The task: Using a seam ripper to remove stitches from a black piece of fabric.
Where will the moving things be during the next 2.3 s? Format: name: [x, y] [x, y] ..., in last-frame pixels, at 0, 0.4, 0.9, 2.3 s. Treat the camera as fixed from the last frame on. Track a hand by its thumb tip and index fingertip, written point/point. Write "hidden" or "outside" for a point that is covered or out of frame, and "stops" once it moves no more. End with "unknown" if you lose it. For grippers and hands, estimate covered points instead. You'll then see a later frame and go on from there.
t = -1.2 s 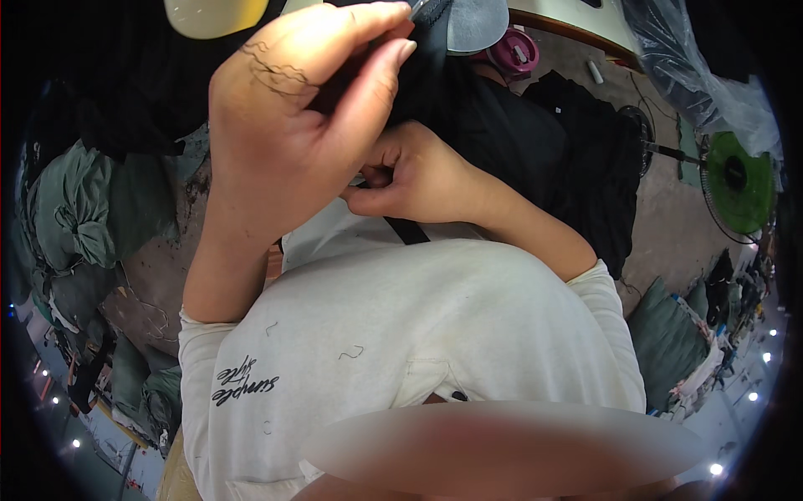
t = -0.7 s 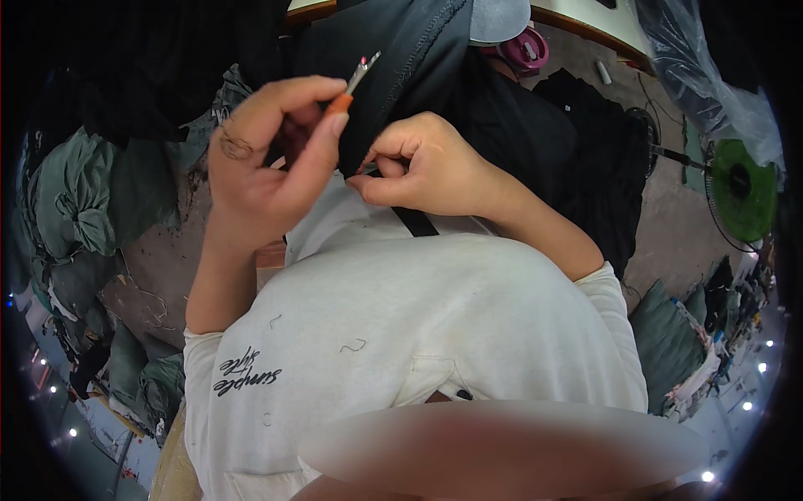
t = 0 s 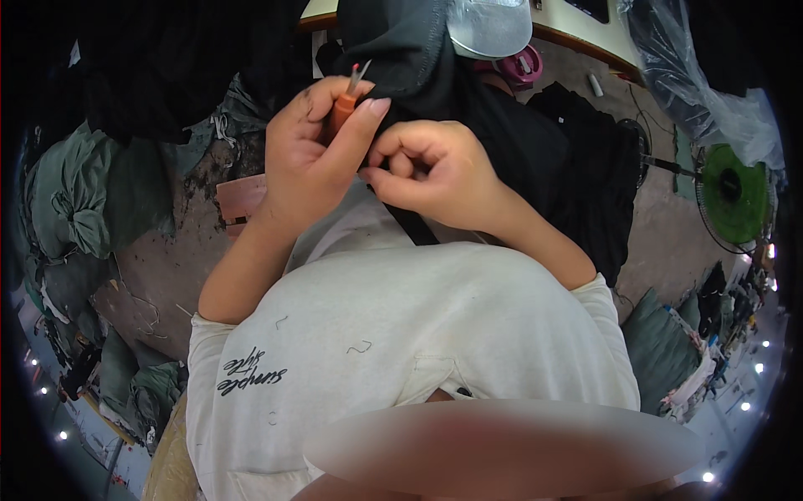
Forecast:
orange-handled seam ripper: [345, 103] [396, 227] [417, 117] [403, 127]
black fabric piece: [404, 69] [451, 201] [464, 179] [429, 152]
left hand: [381, 108]/[375, 97] [439, 255]/[437, 249] [469, 132]/[453, 150] [387, 139]/[422, 103]
right hand: [377, 183]/[383, 175] [463, 215]/[411, 164] [515, 188]/[505, 177] [446, 125]/[438, 118]

